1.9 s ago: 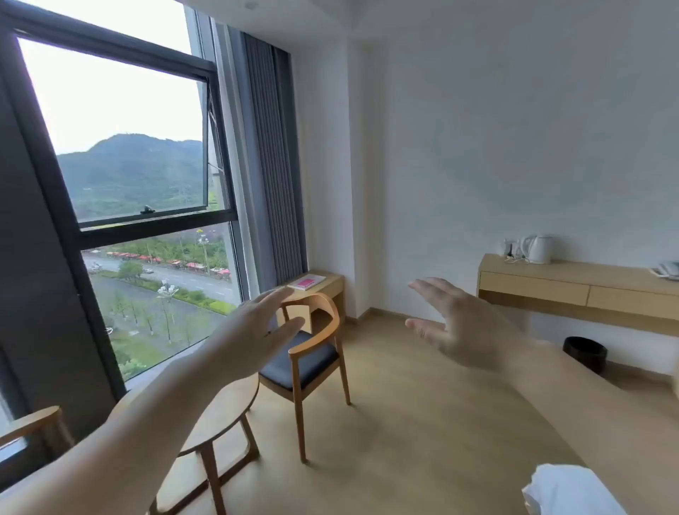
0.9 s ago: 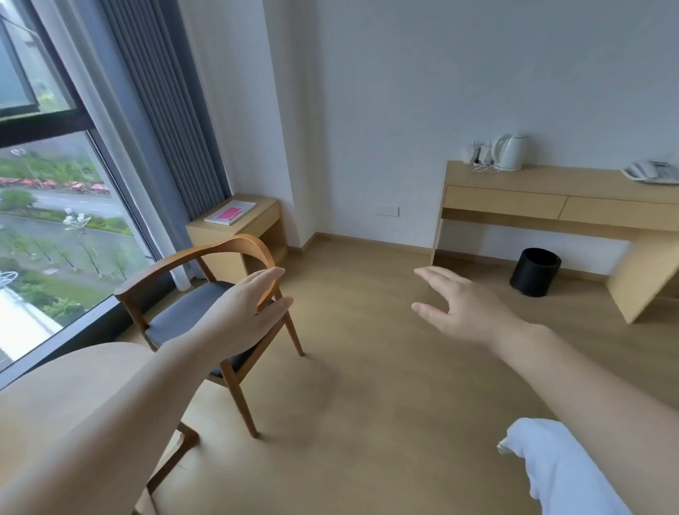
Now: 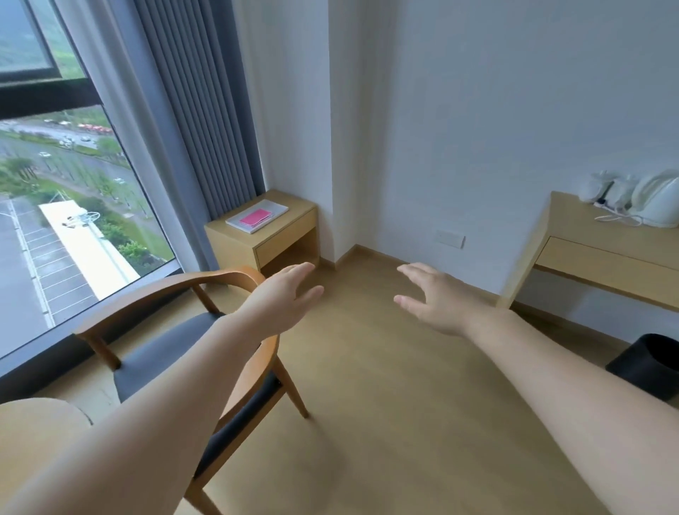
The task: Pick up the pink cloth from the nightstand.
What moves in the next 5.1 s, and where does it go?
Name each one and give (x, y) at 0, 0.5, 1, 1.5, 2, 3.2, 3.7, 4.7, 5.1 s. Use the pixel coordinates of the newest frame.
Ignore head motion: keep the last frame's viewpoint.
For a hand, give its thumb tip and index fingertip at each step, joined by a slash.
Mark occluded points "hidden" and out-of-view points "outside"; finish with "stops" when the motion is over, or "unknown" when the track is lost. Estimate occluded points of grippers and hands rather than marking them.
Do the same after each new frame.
pink cloth with white trim: (256, 218) (256, 218) (256, 218) (256, 218) (256, 218) (256, 218) (257, 218) (222, 162) (215, 124)
left hand: (321, 285)/(314, 259) (334, 214)/(326, 201) (325, 180)/(314, 173) (291, 160)/(281, 155) (274, 162)/(265, 161) (242, 210)/(241, 211) (242, 220)/(242, 221) (209, 164)/(206, 164) (197, 125)/(186, 117)
right hand: (396, 294)/(399, 263) (385, 215)/(386, 199) (360, 166)/(354, 156) (323, 150)/(319, 143) (299, 146)/(291, 141) (262, 199)/(258, 202) (263, 211)/(263, 214) (216, 156)/(214, 159) (200, 112)/(202, 122)

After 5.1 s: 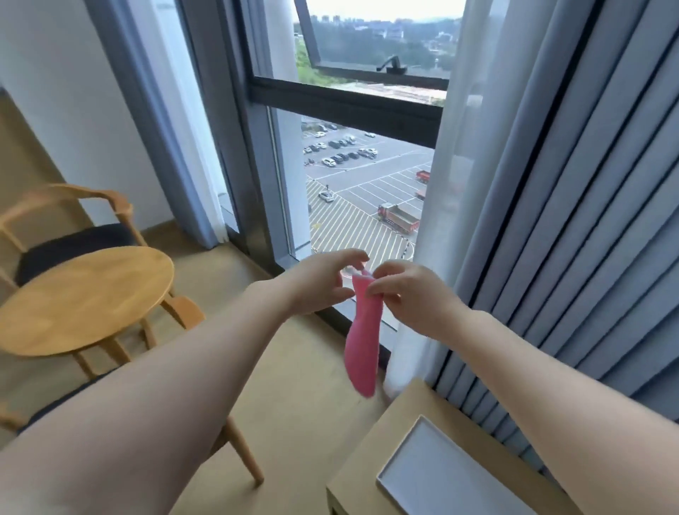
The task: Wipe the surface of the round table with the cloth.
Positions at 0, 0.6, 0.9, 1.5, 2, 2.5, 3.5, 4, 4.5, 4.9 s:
pink cloth with white trim: (364, 334) outside outside outside outside outside outside outside (20, 319) (36, 332)
left hand: (356, 292)/(371, 263) outside outside outside outside outside outside outside (23, 290)/(35, 292) (45, 301)/(62, 293)
right hand: (373, 284)/(366, 301) outside outside outside outside outside outside outside (33, 322)/(49, 320) (30, 322)/(55, 315)

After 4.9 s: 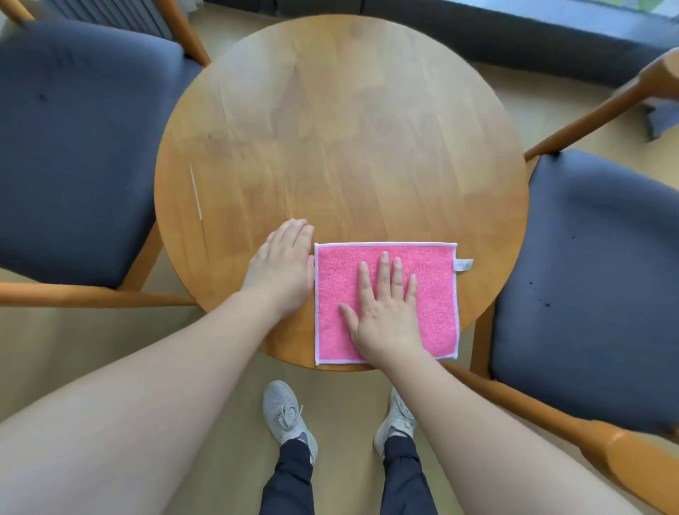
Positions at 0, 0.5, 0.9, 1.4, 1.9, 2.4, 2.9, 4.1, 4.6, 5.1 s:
pink cloth with white trim: (386, 303) (418, 294) (476, 227) (472, 196) (382, 245) (456, 202) (474, 144) (403, 134) (413, 66) (354, 111)
left hand: (311, 251)/(306, 219) (332, 217)/(321, 183) (320, 211)/(311, 178) (318, 214)/(314, 181) (323, 209)/(314, 175) (315, 205)/(305, 173) (315, 206)/(305, 179) (303, 203)/(286, 181) stops
right hand: (344, 300)/(368, 259) (385, 299)/(398, 257) (453, 224)/(476, 192) (449, 190)/(483, 166) (339, 244)/(360, 204) (415, 197)/(439, 163) (452, 130)/(484, 109) (365, 137)/(376, 101) (381, 58)/(403, 29) (315, 118)/(325, 81)

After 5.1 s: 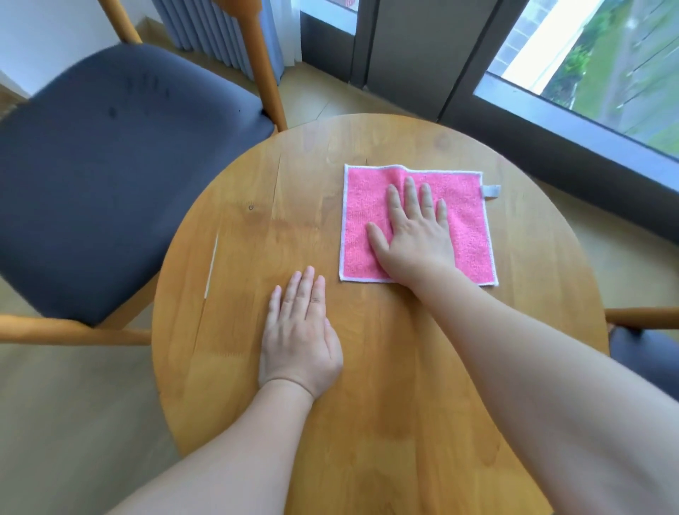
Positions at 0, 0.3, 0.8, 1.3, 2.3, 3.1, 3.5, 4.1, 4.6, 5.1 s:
pink cloth with white trim: (417, 225) (408, 281) (413, 305) (384, 166) (377, 287) (324, 256) (277, 211) (264, 258) (345, 368) (283, 308)
left hand: (324, 319)/(315, 280) (328, 317)/(317, 275) (278, 288)/(275, 245) (265, 285)/(261, 249) (266, 287)/(256, 250) (183, 348)/(178, 307) (183, 348)/(172, 308) (177, 347)/(162, 309) (178, 350)/(166, 313) (153, 387)/(145, 344)
right hand: (371, 222)/(394, 184) (359, 277)/(385, 234) (364, 300)/(391, 254) (341, 166)/(366, 133) (330, 294)/(344, 245) (277, 264)/(295, 217) (229, 220)/(247, 177) (219, 276)/(227, 227) (306, 378)/(314, 324) (239, 317)/(250, 268)

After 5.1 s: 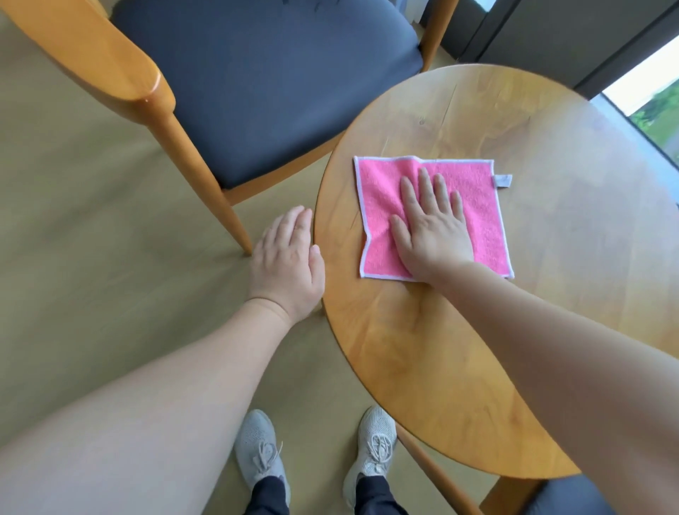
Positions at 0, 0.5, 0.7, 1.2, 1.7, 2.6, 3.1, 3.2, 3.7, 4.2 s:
pink cloth with white trim: (433, 219) (377, 195) (375, 242) (438, 373) (451, 374) (354, 304) (300, 246) (290, 241) (316, 224) (324, 194)
left hand: (314, 244)/(305, 210) (261, 267)/(257, 240) (255, 283)/(250, 256) (339, 309)/(337, 280) (426, 362)/(436, 346) (344, 273)/(333, 292) (296, 223)/(302, 231) (268, 213)/(281, 221) (344, 230)/(301, 203) (338, 189)/(301, 192)
right hand: (394, 213)/(408, 176) (327, 196)/(347, 154) (322, 248)/(337, 201) (402, 415)/(391, 350) (450, 407)/(473, 390) (405, 282)/(397, 274) (324, 303)/(294, 278) (329, 301)/(300, 276) (398, 271)/(381, 261) (483, 252)/(468, 242)

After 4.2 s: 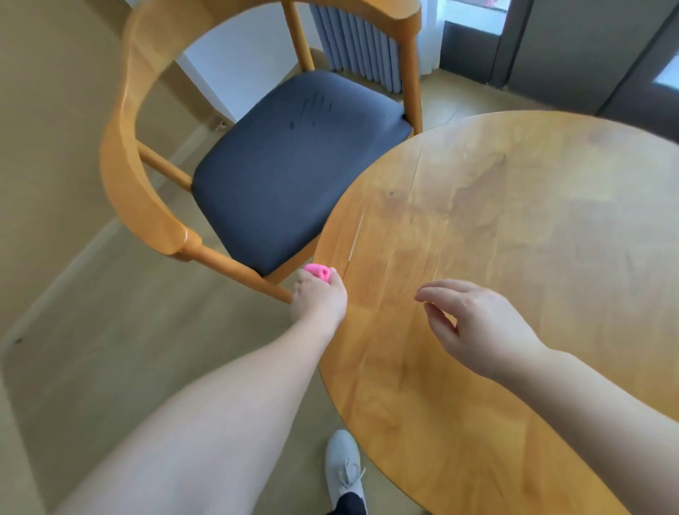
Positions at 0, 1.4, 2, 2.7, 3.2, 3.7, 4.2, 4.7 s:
pink cloth with white trim: (318, 273) (452, 127) (571, 120) outside outside outside outside outside
left hand: (325, 268)/(303, 274) (461, 128)/(444, 126) (587, 119)/(557, 122) outside outside outside outside outside
right hand: (431, 311)/(418, 303) (529, 209)/(526, 208) (641, 240)/(633, 235) outside outside outside outside outside

